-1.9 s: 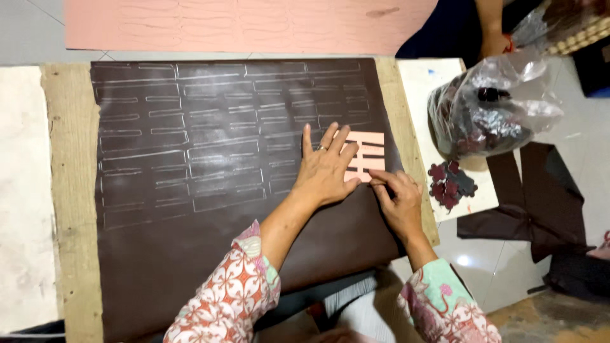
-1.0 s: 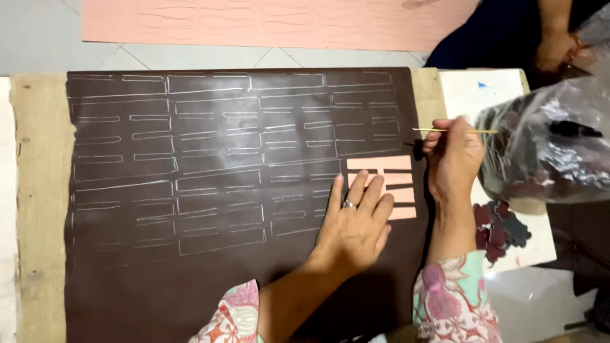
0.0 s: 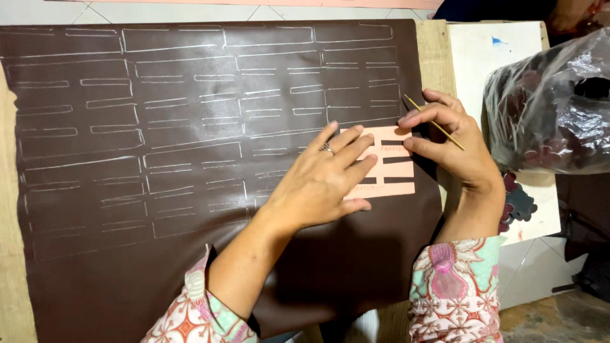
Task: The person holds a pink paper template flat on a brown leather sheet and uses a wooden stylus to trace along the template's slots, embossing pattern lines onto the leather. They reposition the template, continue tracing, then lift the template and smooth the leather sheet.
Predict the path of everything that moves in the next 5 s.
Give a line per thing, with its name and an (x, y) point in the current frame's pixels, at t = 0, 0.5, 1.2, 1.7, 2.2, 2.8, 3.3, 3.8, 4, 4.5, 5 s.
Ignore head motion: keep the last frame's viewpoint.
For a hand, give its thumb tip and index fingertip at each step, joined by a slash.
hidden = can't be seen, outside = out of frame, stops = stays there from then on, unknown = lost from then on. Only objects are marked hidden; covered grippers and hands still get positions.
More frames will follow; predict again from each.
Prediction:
thin wooden stylus: (435, 122) (430, 123) (427, 123) (426, 123) (425, 121) (436, 119) (435, 120) (486, 98) (478, 98) (381, 112) (375, 115)
left hand: (363, 208)/(373, 159) (367, 200)/(369, 159) (378, 198)/(377, 150) (314, 128)/(330, 109) (384, 196)/(391, 153) (381, 198)/(382, 152) (379, 198)/(381, 150) (381, 197)/(383, 148) (380, 197)/(382, 149) (382, 198)/(381, 164) (383, 196)/(377, 168)
right hand: (405, 147)/(406, 128) (401, 140)/(403, 127) (397, 140)/(400, 131) (397, 139)/(400, 131) (397, 139)/(399, 128) (410, 142)/(410, 118) (408, 140)/(407, 118) (467, 82)/(468, 64) (458, 87)/(457, 69) (361, 121)/(369, 111) (357, 122)/(362, 115)

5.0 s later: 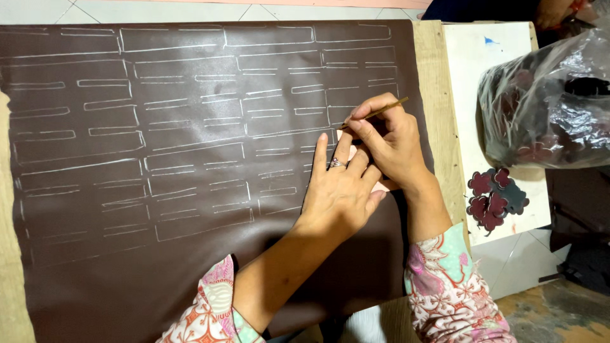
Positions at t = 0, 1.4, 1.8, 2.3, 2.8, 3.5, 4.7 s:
thin wooden stylus: (374, 113) (377, 108) (403, 103) (439, 99) (404, 105) (376, 115) (368, 123)
left hand: (382, 193)/(376, 166) (380, 194)/(381, 155) (379, 192)/(380, 149) (379, 194)/(382, 147) (380, 193)/(377, 153) (381, 191)/(366, 167) (383, 193)/(370, 161)
right hand: (355, 121)/(361, 114) (361, 117)/(365, 110) (386, 111)/(388, 107) (418, 107)/(424, 97) (382, 114)/(390, 104) (358, 123)/(361, 115) (353, 130)/(354, 128)

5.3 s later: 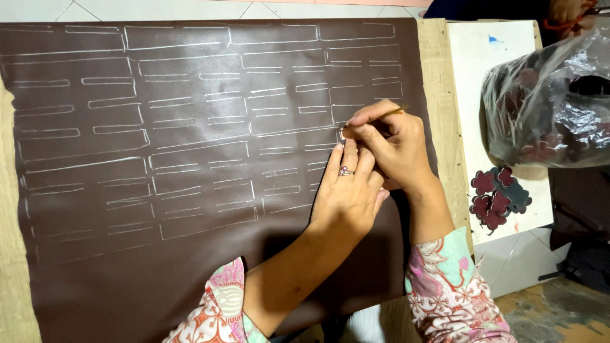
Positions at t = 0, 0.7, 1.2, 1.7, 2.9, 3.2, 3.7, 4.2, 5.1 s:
thin wooden stylus: (376, 118) (395, 103) (394, 109) (386, 123) (406, 124) (399, 124) (385, 127) (383, 128) (406, 122)
left hand: (386, 192)/(374, 164) (337, 139)/(354, 124) (333, 140)/(351, 134) (347, 152)/(352, 135) stops
right hand: (357, 123)/(355, 124) (374, 108)/(382, 101) (373, 117)/(383, 109) (366, 133)/(368, 132) (389, 130)/(387, 131) (377, 133)/(378, 130) (367, 132)/(368, 129) (366, 137)/(367, 131) (388, 131)/(387, 129)

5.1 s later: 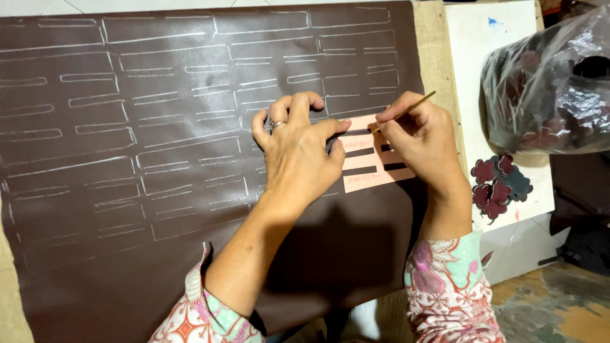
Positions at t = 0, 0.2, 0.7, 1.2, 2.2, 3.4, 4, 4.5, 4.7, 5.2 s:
thin wooden stylus: (403, 111) (399, 113) (398, 112) (399, 115) (421, 128) (441, 126) (436, 124) (421, 126) (420, 127) (447, 123)
left hand: (340, 147)/(346, 128) (352, 147)/(363, 131) (357, 158)/(367, 139) (354, 161)/(367, 141) (354, 164)/(377, 136) (352, 164)/(376, 135) (356, 166)/(377, 138) stops
right hand: (385, 122)/(384, 119) (384, 121)/(383, 119) (382, 122)/(379, 121) (383, 124)/(380, 123) (400, 126)/(403, 125) (420, 119)/(421, 120) (413, 125)/(423, 119) (397, 128)/(403, 123) (398, 127)/(402, 125) (423, 121)/(430, 119)

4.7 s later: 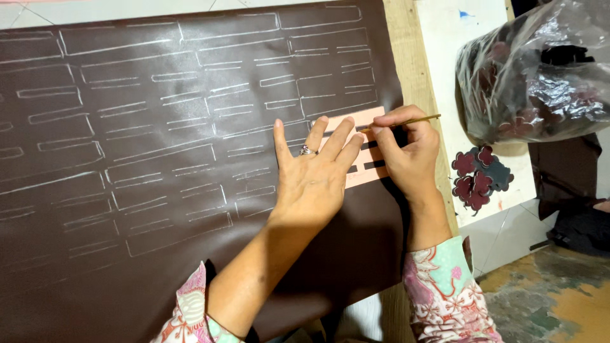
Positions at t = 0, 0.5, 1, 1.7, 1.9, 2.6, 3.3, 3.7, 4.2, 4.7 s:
thin wooden stylus: (400, 123) (427, 117) (422, 115) (421, 112) (422, 114) (417, 141) (401, 149) (423, 141) (443, 139) (409, 144)
left hand: (339, 162)/(357, 133) (340, 165)/(355, 135) (357, 158)/(373, 115) (357, 158)/(372, 117) (352, 158)/(372, 115) (352, 156)/(374, 124) stops
right hand: (379, 124)/(382, 122) (403, 116)/(409, 114) (399, 115)/(406, 110) (397, 108)/(401, 106) (401, 113)/(405, 109) (397, 138)/(405, 133) (381, 143)/(381, 144) (401, 134)/(404, 132) (413, 132)/(424, 130) (385, 145)/(392, 140)

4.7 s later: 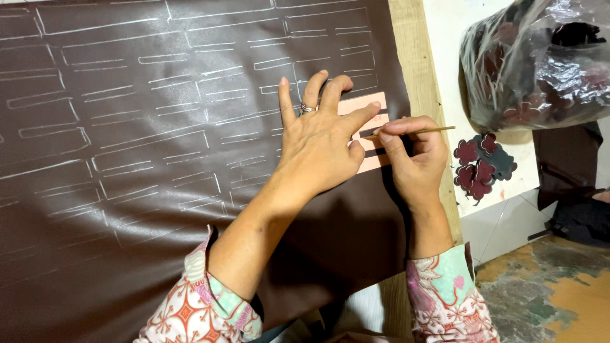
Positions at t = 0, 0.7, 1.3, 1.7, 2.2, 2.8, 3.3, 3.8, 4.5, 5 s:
thin wooden stylus: (410, 132) (406, 131) (430, 127) (437, 136) (413, 154) (411, 157) (416, 158) (435, 153) (416, 158) (414, 157)
right hand: (385, 133)/(392, 128) (382, 131)/(389, 127) (409, 122)/(417, 118) (411, 131)/(423, 127) (388, 152)/(397, 150) (385, 150)/(391, 152) (391, 148)/(394, 150) (409, 145)/(418, 143) (390, 155)/(399, 154) (387, 153)/(393, 153)

